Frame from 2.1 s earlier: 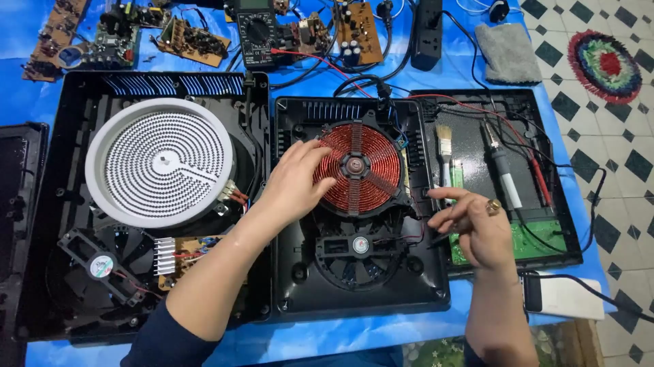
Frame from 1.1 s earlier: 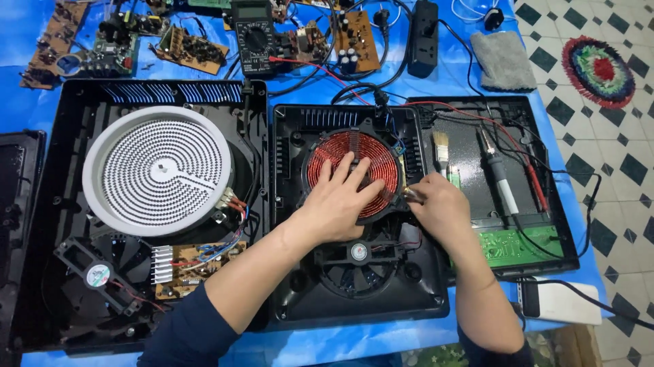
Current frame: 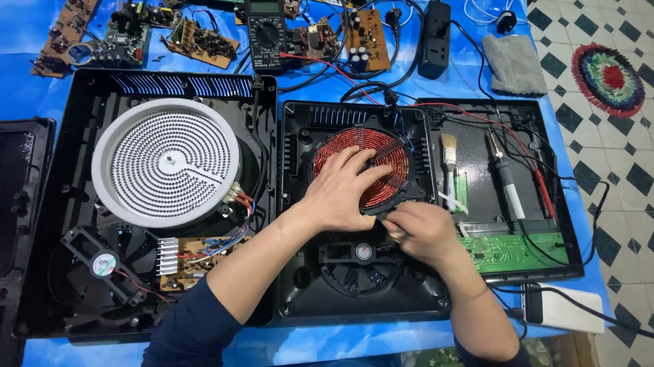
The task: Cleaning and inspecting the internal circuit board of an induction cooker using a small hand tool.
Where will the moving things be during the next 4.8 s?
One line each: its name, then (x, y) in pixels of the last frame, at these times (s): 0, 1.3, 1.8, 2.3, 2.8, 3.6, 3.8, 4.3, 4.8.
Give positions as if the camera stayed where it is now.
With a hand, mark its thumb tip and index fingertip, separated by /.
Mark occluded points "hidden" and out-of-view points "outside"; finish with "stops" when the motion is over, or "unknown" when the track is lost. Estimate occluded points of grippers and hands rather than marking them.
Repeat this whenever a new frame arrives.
gold-capped tester screwdriver: (395, 234) (391, 216) hidden hidden hidden hidden hidden hidden hidden
left hand: (369, 219)/(388, 169) (369, 216)/(386, 164) (371, 217)/(386, 165) (372, 216)/(385, 164) (375, 209)/(383, 153) (373, 212)/(384, 157) stops
right hand: (386, 218)/(389, 221) (394, 212)/(399, 216) (387, 211)/(394, 215) (394, 211)/(397, 216) (394, 205)/(398, 208) (403, 185)/(405, 177) (401, 186)/(408, 179) (395, 185)/(406, 191) (389, 180)/(403, 190)

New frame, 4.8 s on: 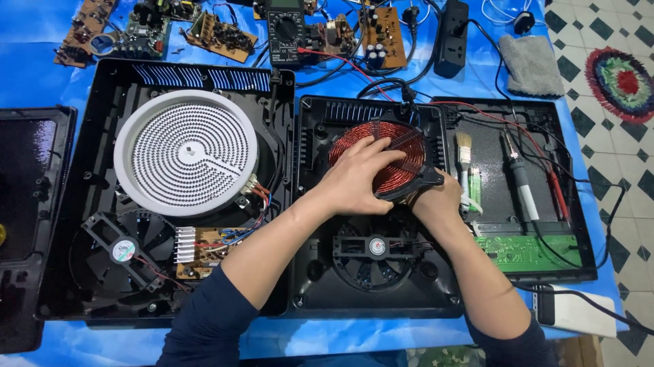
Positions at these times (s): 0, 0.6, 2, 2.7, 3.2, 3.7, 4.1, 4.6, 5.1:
copper induction coil: (378, 158) (379, 157) (378, 154) (373, 100) (350, 105) stops
gold-capped tester screwdriver: hidden hidden hidden (405, 181) (404, 183) (432, 187) (419, 189) (411, 194) (410, 194)
left hand: (389, 209)/(404, 155) (390, 209)/(404, 155) (390, 199)/(403, 156) (360, 97)/(367, 78) (341, 82)/(344, 56) (403, 181)/(403, 183) (405, 177)/(401, 180) (417, 177)/(406, 182) (410, 181)/(403, 181)
right hand: (404, 178)/(418, 188) (415, 183)/(419, 196) (408, 184)/(416, 189) (414, 189)/(416, 188) (414, 189)/(415, 191) (437, 196)/(429, 178) (430, 192)/(416, 175) (420, 190)/(419, 180) (411, 193)/(415, 184)

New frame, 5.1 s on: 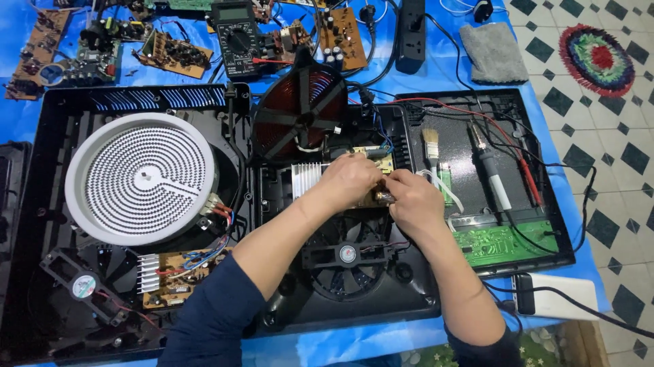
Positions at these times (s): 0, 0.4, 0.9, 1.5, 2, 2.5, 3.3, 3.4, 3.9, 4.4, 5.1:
gold-capped tester screwdriver: (383, 195) (387, 197) (386, 199) (477, 185) (492, 181) (506, 184) (430, 194) (418, 189) (423, 194) (422, 194) (348, 141)
gray ribbon cable: hidden hidden hidden (429, 211) (445, 215) (442, 224) stops
left hand: (378, 183)/(371, 184) (374, 179)/(366, 186) (380, 184)/(375, 187) (416, 202)/(418, 198) (434, 196)/(431, 201) (378, 216)/(389, 205) (330, 215)/(334, 211) (326, 205)/(330, 201) (310, 188)/(317, 179) (310, 185)/(317, 184) (320, 155)/(334, 145)
right hand: (384, 194)/(387, 184) (395, 192)/(389, 184) (394, 189)/(390, 185) (453, 173)/(451, 168) (466, 170)/(463, 165) (483, 165)/(478, 157) (411, 186)/(419, 178) (401, 189)/(413, 173) (401, 192)/(403, 181) (422, 191)/(409, 179) (329, 139)/(330, 147)

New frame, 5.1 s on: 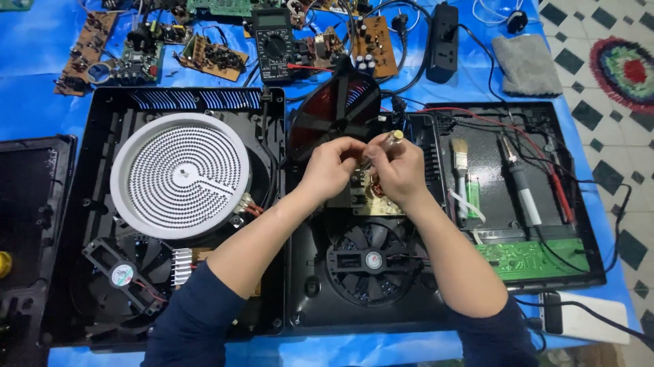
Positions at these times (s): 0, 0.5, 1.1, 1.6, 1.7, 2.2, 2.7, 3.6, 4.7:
gold-capped tester screwdriver: (384, 147) (380, 159) (379, 159) (380, 159) (380, 158) (362, 164) (368, 154) hidden hidden
left hand: (353, 159)/(368, 149) (352, 166)/(369, 158) (356, 167)/(367, 165) (362, 172)/(367, 171) (362, 175)/(365, 172) (367, 180)/(364, 174) (372, 159)/(374, 156) (379, 166)/(371, 163) (367, 171)/(352, 171)
right hand: (366, 144)/(365, 151) (362, 156)/(366, 155) (359, 156)/(361, 155) (361, 155)/(361, 156) (361, 155)/(361, 157) (359, 127)/(359, 140) (358, 130)/(367, 136) (357, 128)/(361, 133) (343, 146)/(348, 147)

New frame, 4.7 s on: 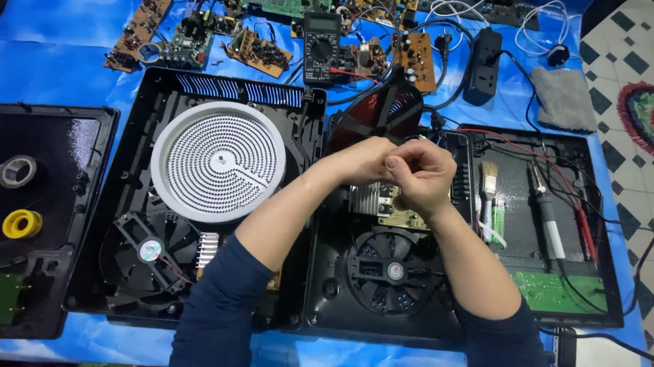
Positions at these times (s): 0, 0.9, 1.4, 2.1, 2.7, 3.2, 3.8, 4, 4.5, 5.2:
gold-capped tester screwdriver: hidden hidden hidden (419, 170) (416, 163) (404, 153) (407, 152) (407, 153) stops
left hand: (401, 181)/(385, 180) (405, 184)/(404, 173) (417, 197)/(413, 183) (403, 187)/(408, 169) (407, 180)/(407, 163) (402, 184)/(400, 166) (406, 183)/(402, 175) (405, 185)/(404, 173) (404, 187)/(405, 170) (406, 182)/(402, 173)
right hand: (385, 154)/(389, 156) (382, 150)/(381, 148) (408, 167)/(405, 163) (404, 170)/(390, 157) (395, 168)/(390, 142) (393, 163)/(394, 144) (402, 167)/(397, 128) (390, 164)/(389, 145) (392, 170)/(389, 150) (399, 167)/(391, 143)

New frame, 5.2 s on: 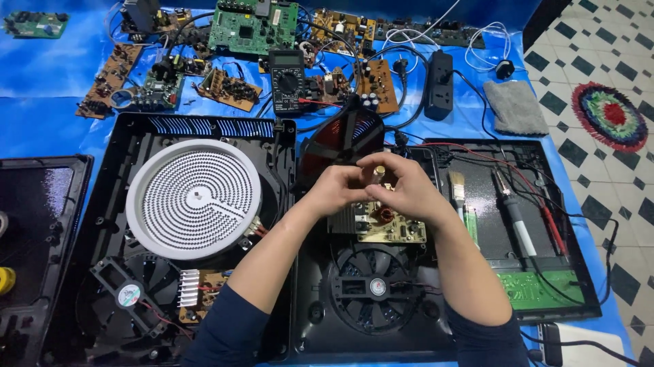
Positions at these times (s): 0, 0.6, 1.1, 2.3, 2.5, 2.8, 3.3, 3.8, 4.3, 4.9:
gold-capped tester screwdriver: (377, 176) (369, 169) (372, 170) (400, 174) (401, 174) (411, 177) (414, 176) (420, 179) (387, 208) (368, 210)
left hand: (378, 200)/(373, 191) (377, 201)/(371, 185) (379, 200)/(372, 195) (361, 204)/(373, 197) (363, 203)/(375, 196) (363, 204)/(371, 192) (341, 204)/(356, 193) (349, 196)/(365, 186) (383, 217)/(382, 214) (373, 221)/(368, 220)
right hand: (369, 186)/(358, 165) (361, 181)/(360, 164) (370, 182)/(361, 150) (388, 166)/(390, 154) (387, 168)/(390, 156) (407, 170)/(405, 157) (408, 168)/(407, 156) (426, 170)/(413, 161) (378, 214)/(371, 193) (377, 186)/(365, 195)

